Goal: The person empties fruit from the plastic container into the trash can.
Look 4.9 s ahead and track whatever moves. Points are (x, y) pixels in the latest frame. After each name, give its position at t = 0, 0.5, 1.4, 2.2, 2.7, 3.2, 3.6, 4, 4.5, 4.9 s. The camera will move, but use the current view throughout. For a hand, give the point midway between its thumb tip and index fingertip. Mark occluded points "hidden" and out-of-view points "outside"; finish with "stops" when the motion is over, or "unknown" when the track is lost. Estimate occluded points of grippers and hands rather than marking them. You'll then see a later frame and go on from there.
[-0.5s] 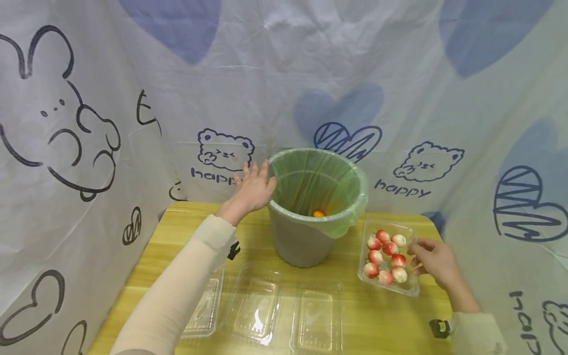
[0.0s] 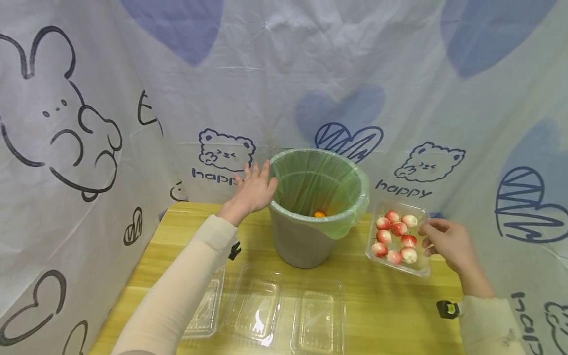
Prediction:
clear plastic container: (399, 238) (401, 218) (392, 195) (388, 184) (368, 174) (350, 163) (339, 165) (338, 163) (337, 158) (334, 157)
bunch of small red and white fruits: (395, 238) (397, 218) (388, 197) (385, 186) (367, 177) (349, 167) (340, 169) (339, 166) (338, 159) (334, 161)
right hand: (411, 223) (414, 204) (405, 176) (402, 162) (389, 155) (369, 143) (356, 142) (354, 140) (354, 135) (351, 134)

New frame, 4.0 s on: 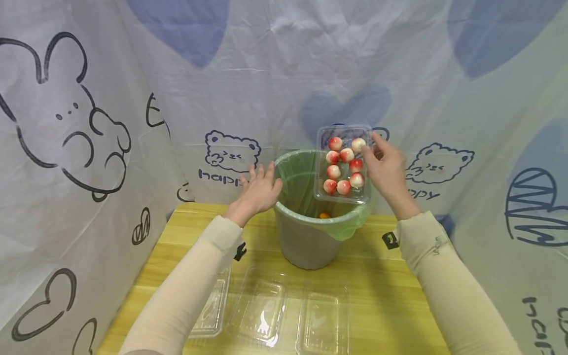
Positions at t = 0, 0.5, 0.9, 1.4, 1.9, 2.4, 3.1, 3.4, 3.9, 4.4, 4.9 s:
clear plastic container: (343, 164) (343, 159) (339, 158) (339, 157) (340, 156) (341, 154) (343, 151) (346, 151) (364, 148) (388, 161) (407, 184)
bunch of small red and white fruits: (344, 167) (343, 160) (339, 163) (336, 177) (333, 175) (332, 173) hidden hidden hidden hidden hidden
right hand: (359, 141) (359, 136) (357, 135) (357, 135) (358, 134) (359, 134) (362, 134) (365, 133) (385, 129) (407, 138) (432, 162)

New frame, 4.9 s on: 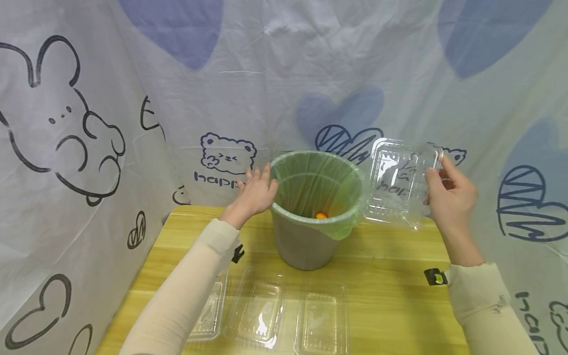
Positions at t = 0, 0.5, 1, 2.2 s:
clear plastic container: (401, 183) (407, 228) (397, 266) (382, 309)
right hand: (425, 161) (428, 204) (412, 238) (394, 280)

